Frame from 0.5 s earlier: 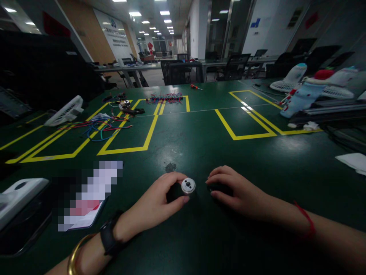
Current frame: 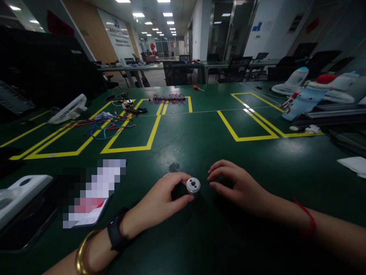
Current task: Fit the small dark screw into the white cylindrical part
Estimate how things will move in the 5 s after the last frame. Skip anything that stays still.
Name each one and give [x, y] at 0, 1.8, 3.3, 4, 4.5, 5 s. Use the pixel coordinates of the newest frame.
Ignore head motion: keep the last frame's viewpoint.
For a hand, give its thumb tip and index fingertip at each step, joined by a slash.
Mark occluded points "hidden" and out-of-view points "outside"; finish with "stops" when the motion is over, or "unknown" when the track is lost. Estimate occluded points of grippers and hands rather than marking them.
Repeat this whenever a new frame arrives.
small dark screw: [208, 182] hidden [211, 190] [192, 183] stops
right hand: [213, 186]/[209, 183] [195, 188]/[191, 186] [223, 171]/[217, 172] [196, 188]/[193, 183] [196, 185]/[193, 178] [227, 158]/[225, 161]

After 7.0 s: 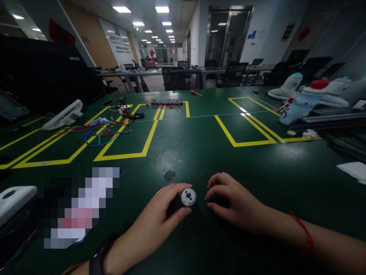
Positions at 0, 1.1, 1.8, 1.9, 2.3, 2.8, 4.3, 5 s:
small dark screw: [207, 202] [207, 203] [207, 203] [206, 201] [188, 196] [190, 196] [207, 193] [209, 203]
right hand: [213, 207]/[207, 202] [220, 176]/[219, 175] [212, 207]/[208, 199] [209, 206]/[205, 201] [189, 200]/[186, 195] [219, 168]/[214, 172] [210, 197]/[208, 195] [225, 175]/[222, 175]

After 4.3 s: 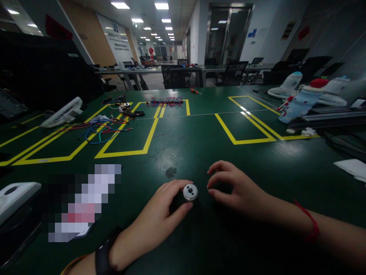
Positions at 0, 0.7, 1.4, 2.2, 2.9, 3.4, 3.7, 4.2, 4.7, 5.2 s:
small dark screw: [208, 189] [210, 198] [204, 186] [192, 191] [192, 191] [190, 188] [210, 194] [212, 198] [212, 198] [198, 187]
right hand: [211, 192]/[209, 191] [226, 171]/[222, 171] [207, 190]/[205, 186] [205, 201]/[200, 180] [222, 170]/[222, 173] [195, 192]/[191, 189] [213, 196]/[210, 193] [219, 195]/[215, 189] [220, 187]/[216, 184] [203, 194]/[199, 188]

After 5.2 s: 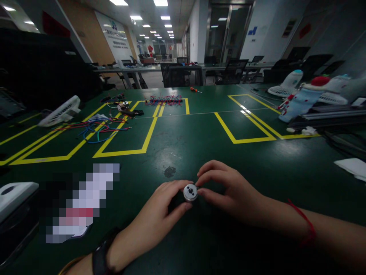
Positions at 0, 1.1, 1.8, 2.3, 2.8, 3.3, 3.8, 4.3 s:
small dark screw: [197, 187] [191, 192] [191, 189] [212, 196] [213, 198] [213, 198] [196, 188] [192, 191]
right hand: [202, 194]/[198, 188] [223, 168]/[221, 171] [195, 197]/[191, 190] [216, 200]/[212, 197] [219, 195]/[216, 190] [222, 183]/[219, 183] [202, 195]/[195, 189] [208, 185]/[201, 177]

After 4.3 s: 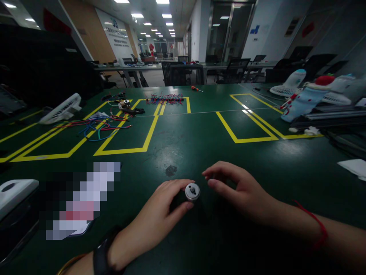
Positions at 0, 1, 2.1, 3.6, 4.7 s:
small dark screw: [193, 190] [193, 190] [211, 197] [191, 187] [192, 191]
right hand: [209, 184]/[203, 176] [214, 190]/[210, 190] [216, 198]/[213, 198] [193, 193]/[190, 188] [218, 181]/[218, 187]

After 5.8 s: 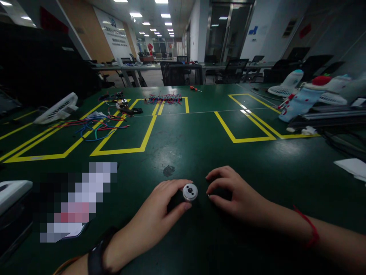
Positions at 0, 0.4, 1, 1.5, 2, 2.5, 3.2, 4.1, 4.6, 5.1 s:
small dark screw: [208, 196] [210, 198] [210, 198] [207, 190] [190, 189] [191, 191] [191, 191] [209, 198] stops
right hand: [213, 197]/[209, 195] [215, 202]/[210, 196] [221, 176]/[221, 176] [210, 196]/[208, 193] [195, 194]/[191, 188] [227, 167]/[224, 172] [213, 182]/[212, 184] [214, 203]/[209, 200] [229, 167]/[228, 170] [216, 200]/[211, 192]

